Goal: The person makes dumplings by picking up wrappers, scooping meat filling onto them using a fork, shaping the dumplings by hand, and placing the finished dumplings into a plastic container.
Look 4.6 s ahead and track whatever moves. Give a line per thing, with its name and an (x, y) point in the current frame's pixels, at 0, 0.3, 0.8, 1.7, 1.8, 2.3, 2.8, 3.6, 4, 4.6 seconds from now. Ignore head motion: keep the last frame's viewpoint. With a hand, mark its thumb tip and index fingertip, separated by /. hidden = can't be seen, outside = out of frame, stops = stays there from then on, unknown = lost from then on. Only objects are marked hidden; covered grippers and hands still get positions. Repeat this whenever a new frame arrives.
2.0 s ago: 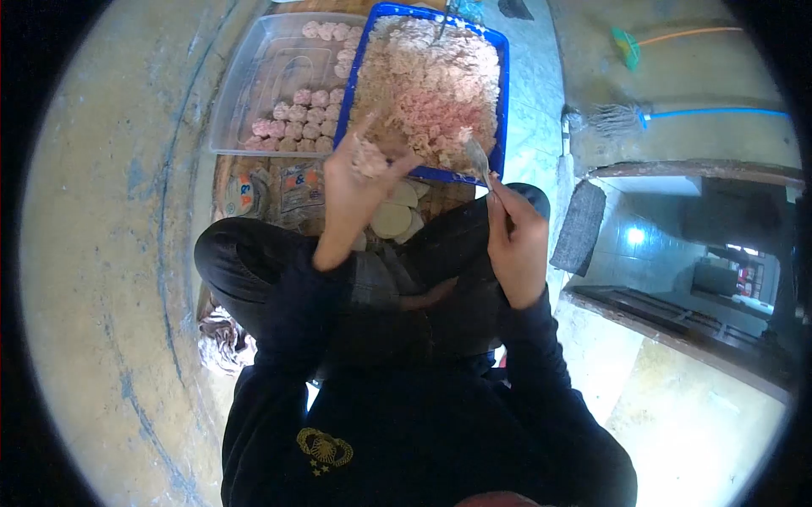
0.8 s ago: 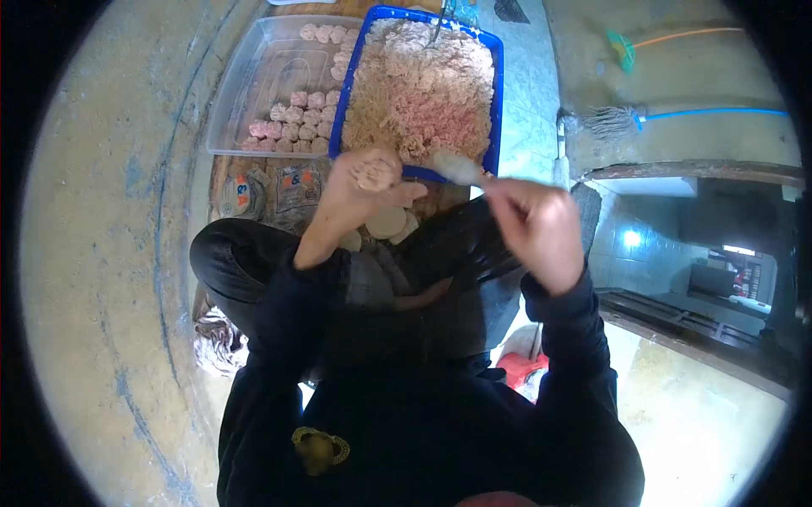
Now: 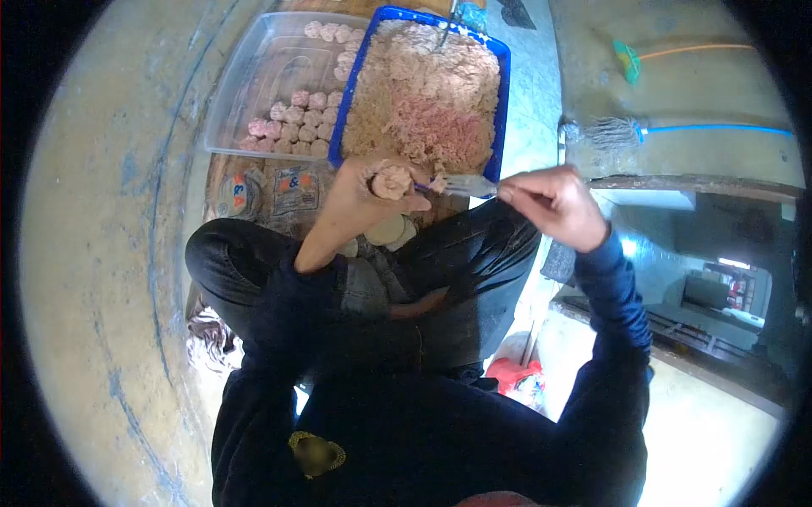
metal fork: (490, 189) (441, 213) (445, 211) (432, 188) (409, 213) (374, 227) (403, 204) (420, 132) (428, 102) (444, 148)
pink meat dumpling: (392, 183) (385, 201) (382, 195) (321, 150) (299, 112) (260, 103) (261, 106) stops
round dumpling wrapper: hidden hidden hidden hidden hidden hidden (388, 227) (347, 190) (337, 188) (345, 196)
left hand: (424, 204)/(418, 177) (429, 226)/(407, 205) (424, 213)/(416, 184) (377, 152)/(361, 124) (315, 130)/(323, 93) (268, 104)/(265, 101) (295, 118)/(292, 97) (341, 171)/(353, 165) (331, 171)/(347, 162) (337, 175)/(354, 168)
right hand: (507, 196)/(505, 193) (460, 226)/(465, 219) (458, 224)/(460, 224) (435, 207)/(435, 208) (400, 221)/(402, 216) (380, 238)/(385, 236) (398, 218)/(403, 215) (415, 110)/(428, 111) (431, 107)/(442, 105) (446, 154)/(457, 154)

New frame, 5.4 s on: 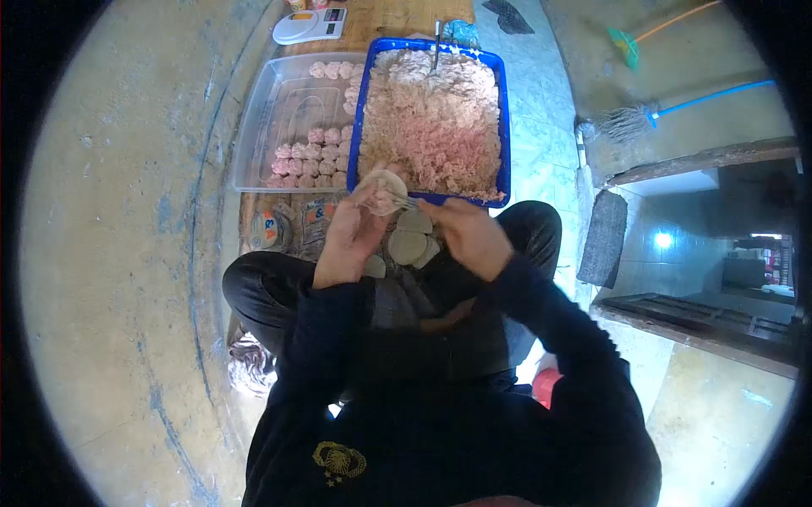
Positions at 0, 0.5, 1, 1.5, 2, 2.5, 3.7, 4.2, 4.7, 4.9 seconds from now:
metal fork: (419, 207) (438, 147) (431, 164) (423, 190) (445, 216) (437, 208) (453, 190) (437, 190) (433, 231) (454, 233)
round dumpling wrapper: (382, 193) (343, 174) (372, 182) (387, 186) (384, 183) (400, 190) (392, 191) (396, 182) (398, 216) (391, 209)
left hand: (366, 176)/(386, 167) (334, 162)/(344, 153) (360, 166)/(370, 159) (369, 174)/(388, 163) (368, 174)/(384, 160) (383, 188)/(402, 176) (381, 180)/(398, 173) (382, 178)/(398, 166) (420, 237)/(415, 198) (414, 226)/(409, 194)
right hand: (446, 222)/(427, 198) (448, 151)/(443, 143) (442, 129)/(446, 129) (449, 213)/(428, 186) (459, 226)/(453, 219) (444, 213)/(449, 208) (460, 191)/(465, 196) (444, 197)/(450, 201) (441, 237)/(446, 242) (459, 238)/(463, 244)

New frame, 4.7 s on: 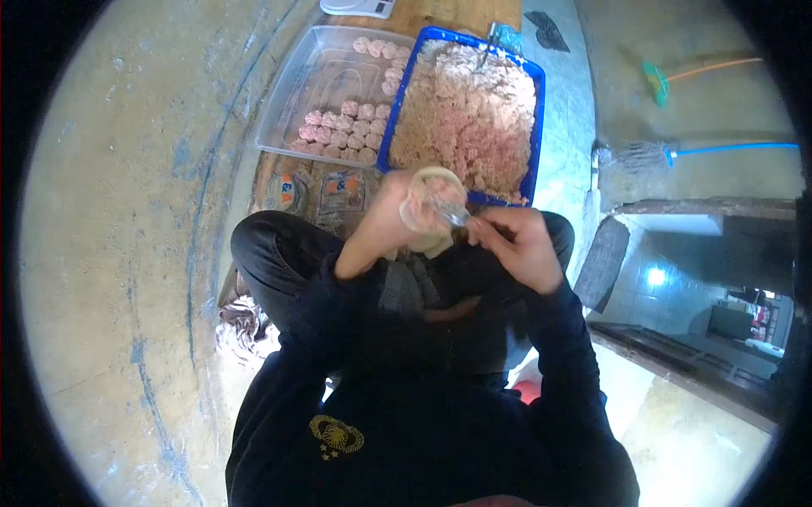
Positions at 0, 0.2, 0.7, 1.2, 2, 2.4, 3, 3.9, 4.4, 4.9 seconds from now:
metal fork: (466, 221) (488, 227) (466, 224) (475, 230) (467, 241) (468, 232) (454, 225) (460, 214) (474, 214) (514, 217)
round dumpling wrapper: (433, 200) (427, 192) (441, 216) (449, 206) (432, 214) (423, 189) (429, 201) (426, 202) (435, 202) (413, 180)
left hand: (451, 225)/(453, 185) (447, 212)/(447, 181) (476, 247)/(472, 213) (483, 250)/(472, 172) (458, 271)/(490, 206) (463, 228)/(444, 186) (459, 239)/(471, 209) (444, 218)/(438, 204) (448, 207)/(442, 176) (449, 197)/(440, 175)
right hand: (472, 228)/(475, 234) (492, 231)/(494, 238) (471, 231)/(469, 233) (481, 240)/(481, 237) (477, 253)/(479, 255) (474, 252)/(471, 251) (463, 243)/(463, 239) (474, 222)/(483, 225) (487, 216)/(486, 224) (530, 244)/(527, 221)

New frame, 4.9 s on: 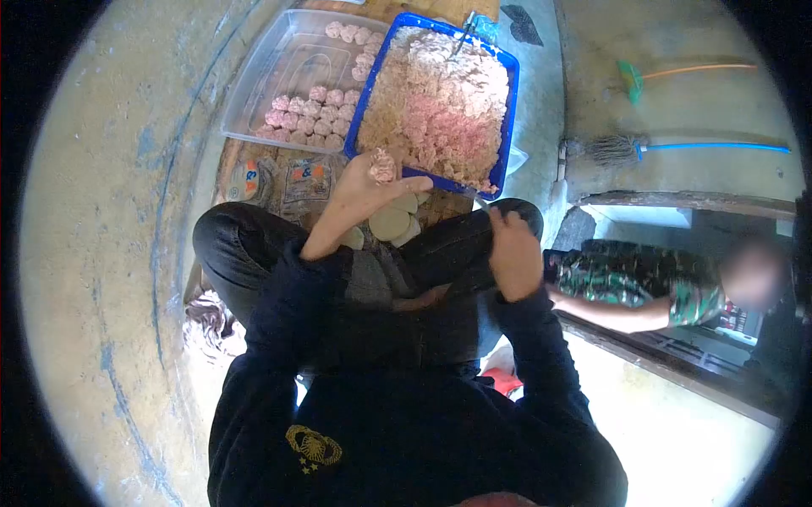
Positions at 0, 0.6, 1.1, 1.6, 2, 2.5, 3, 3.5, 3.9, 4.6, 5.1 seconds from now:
metal fork: (485, 205) (450, 213) (450, 208) (450, 211) (457, 219) (448, 226) (448, 207) (391, 221) (384, 213) (409, 219) (442, 153)
round dumpling wrapper: (382, 166) (395, 190) (399, 187) (396, 191) (413, 190) (404, 199) (395, 187) (320, 84) (297, 86) (303, 91) (303, 91)
round dumpling wrapper: hidden hidden hidden hidden hidden hidden hidden hidden hidden (387, 221) (363, 198)
left hand: (419, 184)/(410, 161) (430, 222)/(419, 202) (417, 204)/(410, 186) (425, 207)/(416, 192) (429, 228)/(451, 167) (438, 221)/(432, 199) (437, 204)/(407, 191) (323, 105)/(342, 74) (297, 91)/(308, 82) (369, 170)/(393, 202) (366, 170)/(377, 167)
right hand: (501, 233)/(497, 209) (467, 222)/(466, 211) (467, 220)/(471, 213) (460, 225)/(463, 219) (473, 234)/(475, 228) (461, 239)/(457, 237) (457, 226)/(455, 221) (391, 226)/(395, 221) (387, 231)/(392, 236) (406, 233)/(408, 220) (459, 120)/(466, 125)

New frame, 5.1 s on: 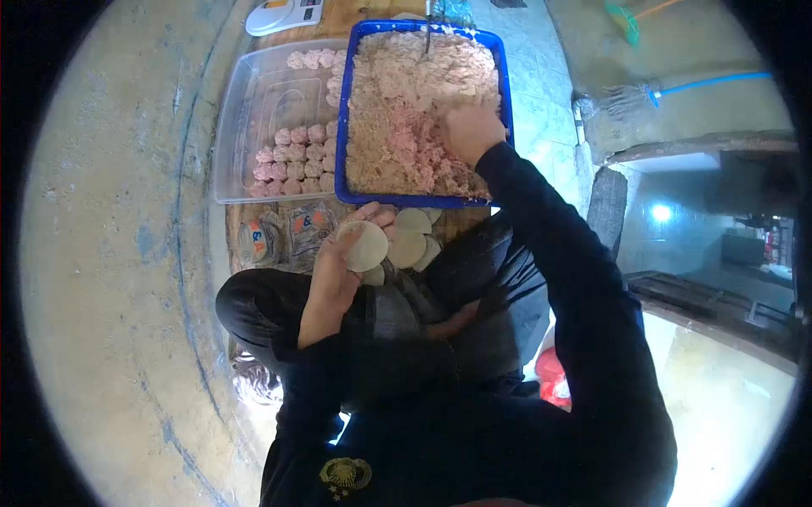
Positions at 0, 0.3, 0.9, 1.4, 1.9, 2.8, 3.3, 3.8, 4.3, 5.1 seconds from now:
metal fork: (437, 173) (447, 135) (473, 150) (417, 185) (416, 237) (442, 165) (388, 228) (413, 237) (418, 250) (425, 225)
round dumpling wrapper: (363, 246) (368, 245) (352, 236) (348, 239) (385, 214) (346, 213) (360, 220) (373, 234) (371, 232) (382, 223)
left hand: (356, 220)/(372, 206) (361, 220)/(380, 207) (338, 215)/(362, 204) (336, 220)/(360, 205) (355, 195)/(385, 176) (324, 197)/(342, 176) (331, 206)/(354, 179) (350, 211)/(386, 194) (349, 211)/(369, 194) (363, 205)/(387, 185)
right hand: (449, 125)/(459, 128) (443, 134)/(456, 131) (467, 150)/(479, 151) (417, 178)/(424, 176) (434, 262)/(411, 237) (445, 170)/(441, 159) (417, 259)/(391, 230) (427, 242)/(427, 237) (425, 251)/(431, 245) (436, 229)/(441, 225)

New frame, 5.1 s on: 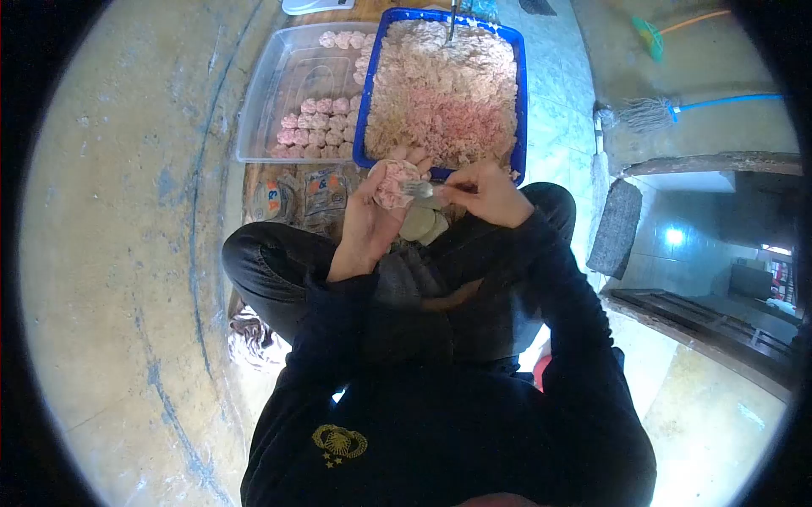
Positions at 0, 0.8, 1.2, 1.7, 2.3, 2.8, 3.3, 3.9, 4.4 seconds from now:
metal fork: (434, 190) (481, 237) (466, 222) (437, 248) (441, 259) (430, 262) (415, 255) (413, 247) (441, 244)
round dumpling wrapper: (393, 184) (387, 218) (400, 229) (390, 246) (390, 259) (385, 247) (378, 253) (385, 233) (375, 227)
left hand: (378, 164)/(402, 150) (423, 243)/(413, 216) (442, 262)/(431, 224) (430, 288)/(453, 202) (430, 304)/(447, 205) (445, 277)/(415, 232) (422, 291)/(437, 235) (448, 255)/(413, 214) (409, 244)/(412, 225)
right hand: (444, 194)/(449, 192) (489, 244)/(491, 249) (474, 233)/(473, 233) (455, 263)/(453, 253) (457, 272)/(465, 272) (439, 280)/(438, 284) (433, 273)/(436, 270) (432, 265)/(434, 264) (455, 253)/(458, 253)

